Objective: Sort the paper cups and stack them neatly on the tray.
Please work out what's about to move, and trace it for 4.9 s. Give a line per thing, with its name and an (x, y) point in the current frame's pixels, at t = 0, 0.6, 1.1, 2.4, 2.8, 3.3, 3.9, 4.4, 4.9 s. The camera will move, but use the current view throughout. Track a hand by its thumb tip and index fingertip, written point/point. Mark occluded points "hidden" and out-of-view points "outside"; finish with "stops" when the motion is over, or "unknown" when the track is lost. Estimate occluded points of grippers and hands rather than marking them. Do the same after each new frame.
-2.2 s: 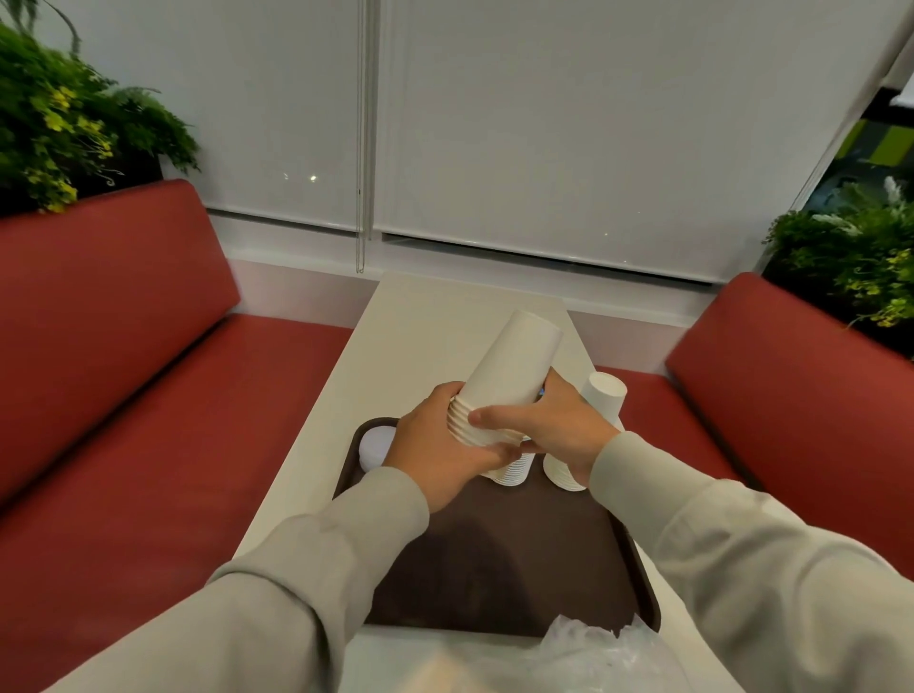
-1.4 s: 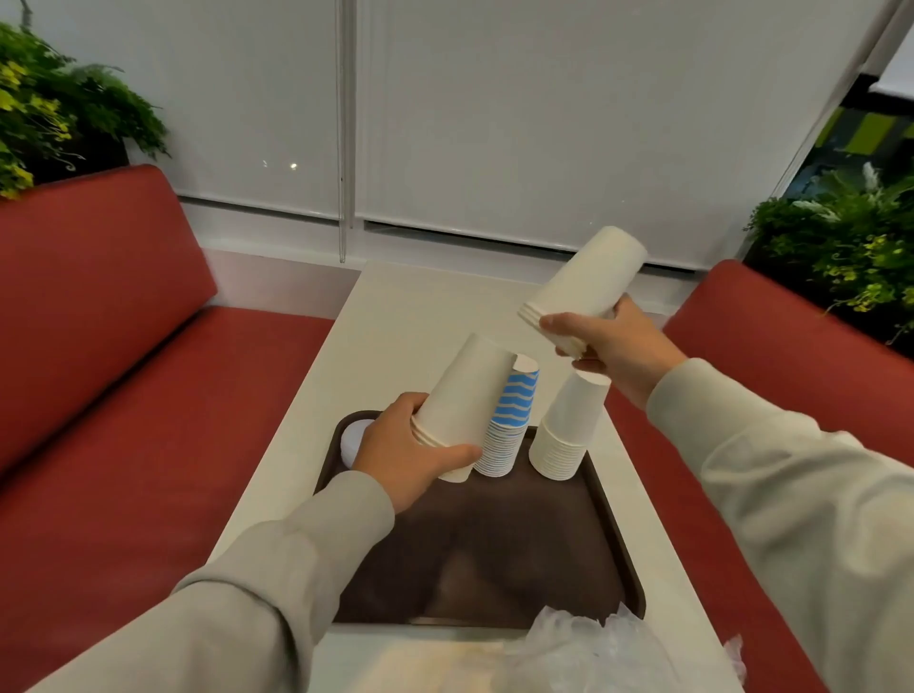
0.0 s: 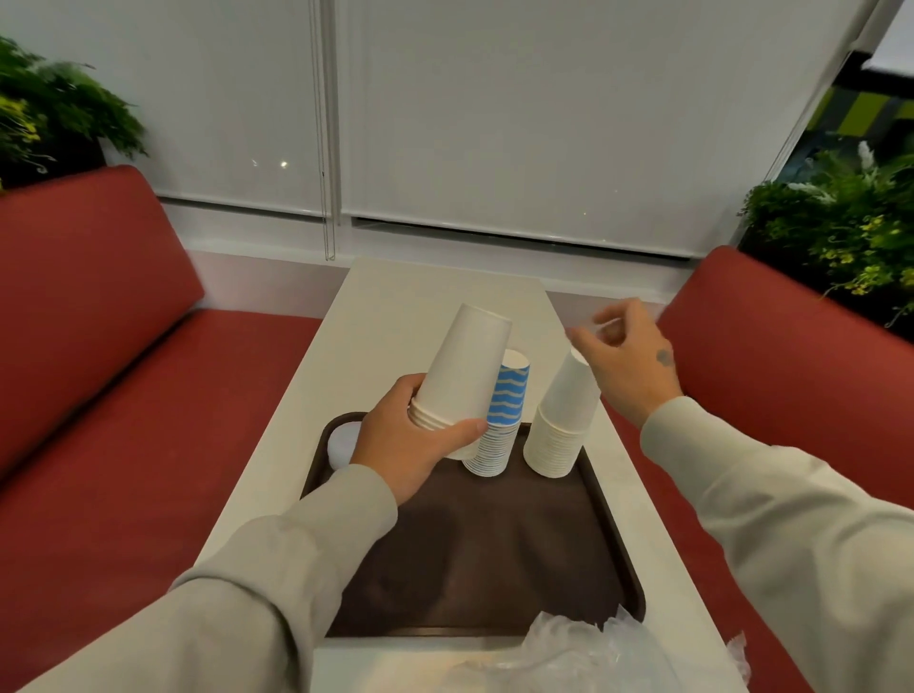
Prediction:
stack of white paper cups: (461, 369) (475, 368) (460, 408) (443, 364) (458, 355) (475, 360) (468, 392) (461, 388) (447, 377)
few nested white paper cups: hidden hidden (504, 323) (573, 377) (579, 384) stops
few nested white paper cups: hidden hidden hidden hidden hidden hidden (484, 351) (580, 271) (624, 301)
left hand: (480, 423)/(444, 380) (495, 440)/(456, 367) (483, 449)/(452, 390) (464, 419)/(423, 367) (479, 411)/(436, 357) (493, 432)/(449, 355) (494, 434)/(457, 366) (470, 445)/(439, 389) (472, 435)/(431, 382)
right hand: (568, 325)/(590, 320) (436, 422)/(470, 359) (476, 378)/(511, 334) (558, 382)/(626, 352) (517, 331)/(538, 327) (433, 418)/(461, 360) (449, 408)/(479, 353) (527, 319)/(569, 282) (584, 343)/(636, 302)

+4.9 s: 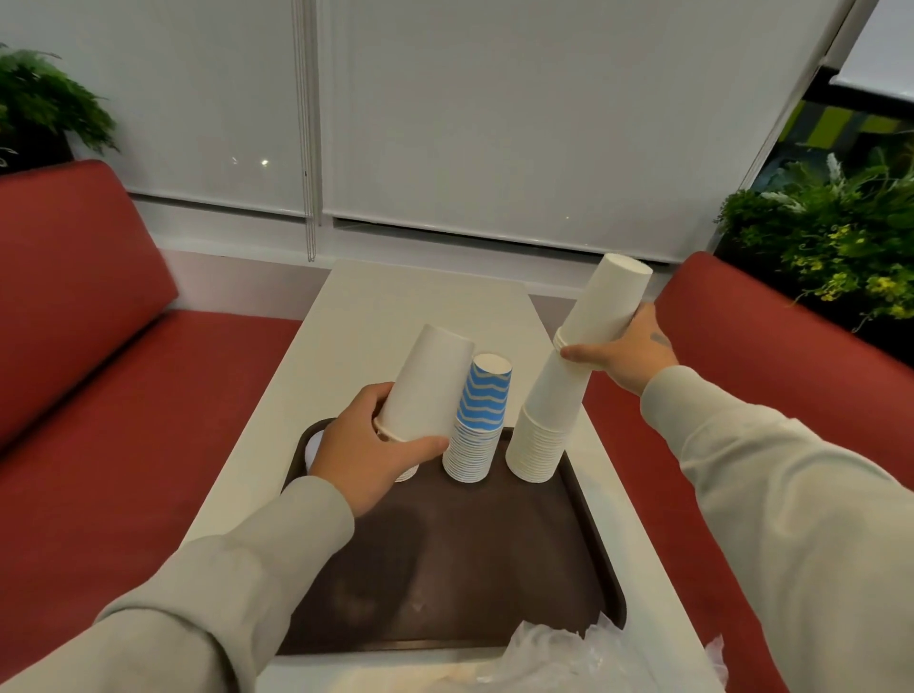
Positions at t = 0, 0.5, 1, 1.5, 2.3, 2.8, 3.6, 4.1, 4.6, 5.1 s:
stack of white paper cups: (427, 384) (434, 374) (475, 364) (552, 317) (561, 374) stops
few nested white paper cups: (604, 307) (563, 375) (591, 349) (591, 349) hidden hidden hidden hidden hidden hidden
left hand: (452, 443)/(411, 389) (455, 429)/(415, 375) (500, 423)/(458, 367) (487, 421)/(438, 357) (481, 425)/(441, 371) (494, 417)/(449, 357) (552, 641)/(473, 468) outside outside outside
right hand: (566, 349)/(617, 308) (554, 369)/(615, 330) (480, 353)/(510, 320) (546, 308)/(591, 259) (554, 385)/(579, 349) (578, 381)/(590, 337) (554, 647)/(563, 496) outside unknown

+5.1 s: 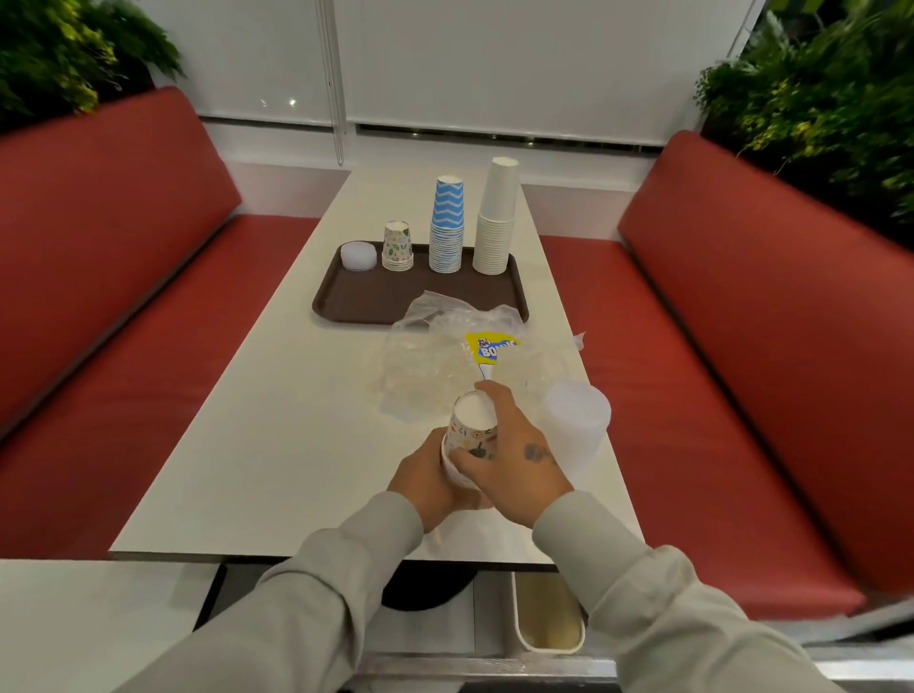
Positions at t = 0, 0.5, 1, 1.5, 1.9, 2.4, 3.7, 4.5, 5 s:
stack of colorful patterned paper cups: (468, 447) (465, 437) (425, 350) (366, 296) (329, 276) (321, 268) (331, 239) (336, 234) (346, 235)
colorful patterned paper cup: hidden hidden hidden hidden hidden (222, 137) (334, 137) (336, 155) (336, 155)
left hand: (490, 499)/(470, 444) (480, 503)/(457, 443) (448, 377)/(420, 338) (382, 303)/(361, 282) (339, 281)/(326, 257) (329, 260)/(320, 243) (332, 225)/(332, 228) (346, 226)/(334, 224) (353, 230)/(340, 223)
right hand: (452, 450)/(474, 384) (447, 439)/(469, 377) (409, 337)/(443, 290) (343, 274)/(376, 236) (310, 247)/(345, 213) (307, 231)/(348, 204) (378, 202)/(399, 170) (373, 203)/(390, 182) (333, 216)/(356, 213)

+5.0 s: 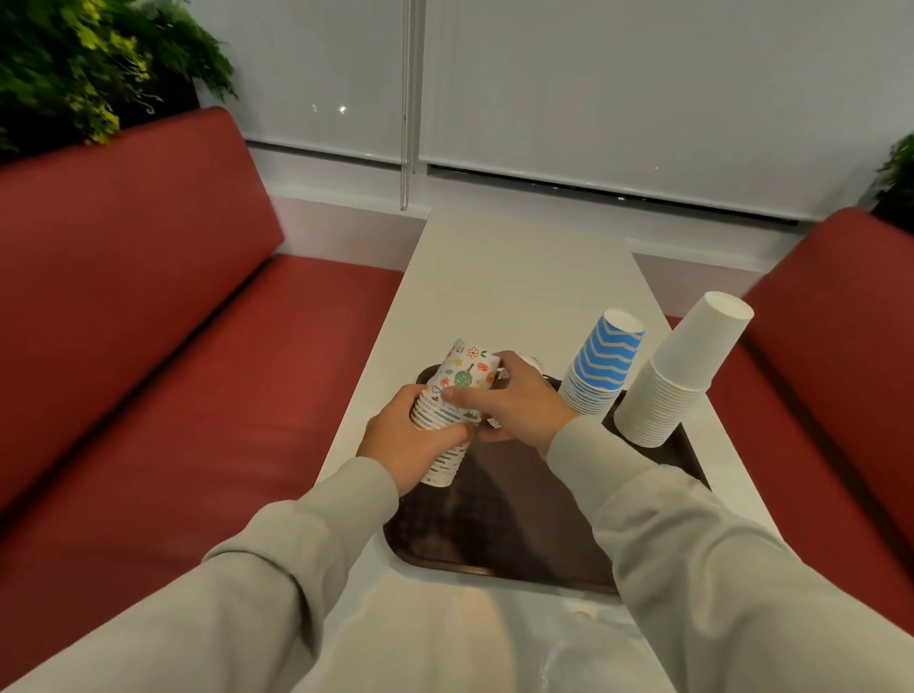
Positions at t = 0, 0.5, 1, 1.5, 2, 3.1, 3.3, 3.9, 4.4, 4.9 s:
stack of colorful patterned paper cups: (451, 410) (451, 432) (434, 422) (438, 413) (458, 405) (440, 415) (441, 407) (444, 397) (454, 394) (439, 407)
colorful patterned paper cup: hidden (481, 373) (531, 310) (510, 380) (511, 370) (511, 370) hidden hidden hidden hidden
colorful patterned paper cup: hidden hidden hidden hidden hidden (542, 309) (525, 336) (521, 365) stops
left hand: (474, 421)/(444, 391) (474, 435)/(448, 408) (456, 429)/(426, 403) (457, 419)/(429, 395) (481, 416)/(451, 384) (463, 421)/(432, 396) (467, 414)/(436, 391) (470, 402)/(439, 382) (482, 419)/(452, 376) (465, 427)/(433, 394)
right hand: (441, 394)/(470, 369) (459, 390)/(487, 362) (514, 330)/(555, 279) (501, 391)/(527, 346) (448, 386)/(479, 346) (518, 340)/(560, 284) (509, 363)/(542, 304) (501, 340)/(520, 311) (435, 394)/(467, 353) (483, 343)/(519, 311)

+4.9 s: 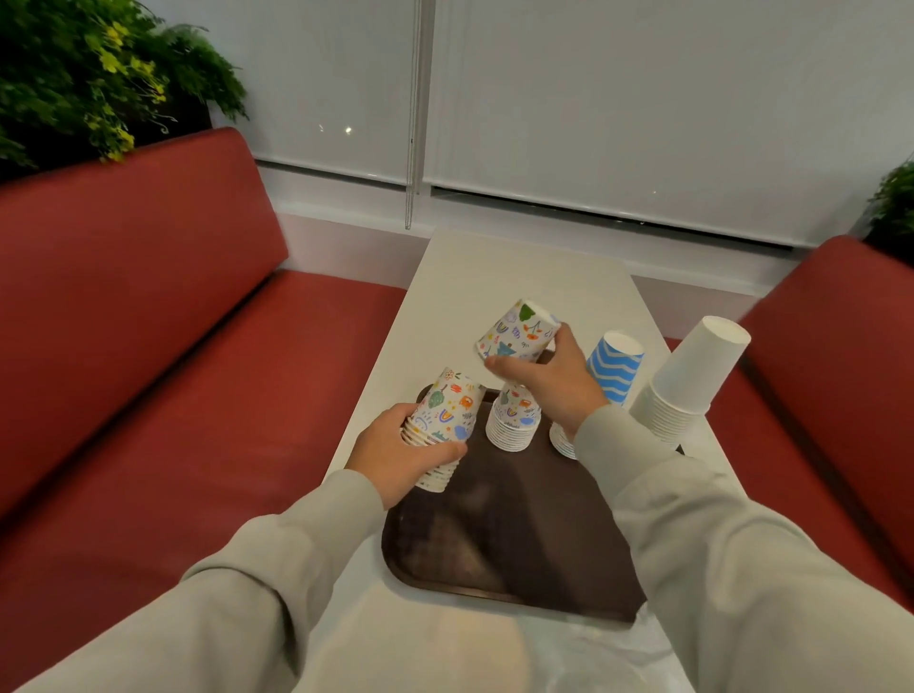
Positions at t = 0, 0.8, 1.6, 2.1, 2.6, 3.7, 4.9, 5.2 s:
colorful patterned paper cup: (517, 334) (519, 393) (533, 379) (533, 379) hidden hidden hidden hidden
colorful patterned paper cup: hidden hidden hidden hidden (482, 366) (512, 402) (512, 402) hidden
colorful patterned paper cup: hidden hidden hidden hidden hidden hidden (531, 358) (521, 385)
left hand: (467, 447)/(435, 412) (452, 439)/(425, 412) (474, 430)/(444, 392) (471, 442)/(441, 395) (467, 447)/(435, 418) (463, 425)/(433, 401) (456, 431)/(428, 409) (453, 429)/(424, 406)
right hand: (485, 363)/(521, 332) (498, 416)/(536, 387) (435, 396)/(485, 349) (429, 425)/(479, 353) (459, 379)/(495, 342) (492, 353)/(513, 350) (521, 363)/(553, 330) (514, 392)/(544, 362)

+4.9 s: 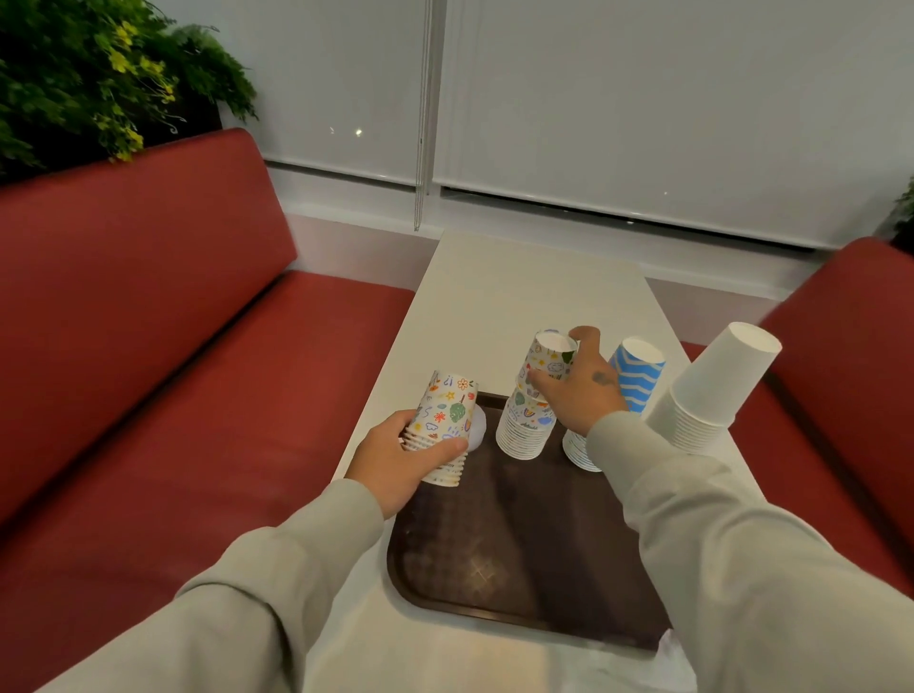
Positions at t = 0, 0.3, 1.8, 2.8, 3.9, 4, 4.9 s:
stack of colorful patterned paper cups: (441, 426) (440, 426) (436, 429) (453, 410) (449, 411) (450, 410) (464, 408)
colorful patterned paper cup: (546, 366) (535, 393) (536, 396) hidden hidden hidden hidden
colorful patterned paper cup: hidden hidden (557, 334) (553, 385) (553, 385) hidden hidden
colorful patterned paper cup: hidden hidden hidden hidden (560, 334) (554, 350) (564, 386)
left hand: (466, 442)/(436, 418) (462, 440)/(432, 414) (464, 449)/(430, 421) (481, 425)/(446, 396) (467, 431)/(438, 406) (470, 430)/(440, 404) (493, 431)/(458, 398)
right hand: (534, 370)/(568, 336) (527, 401)/(558, 369) (548, 324)/(574, 306) (465, 374)/(491, 352) (545, 344)/(571, 313) (543, 356)/(567, 328) (465, 374)/(487, 353)

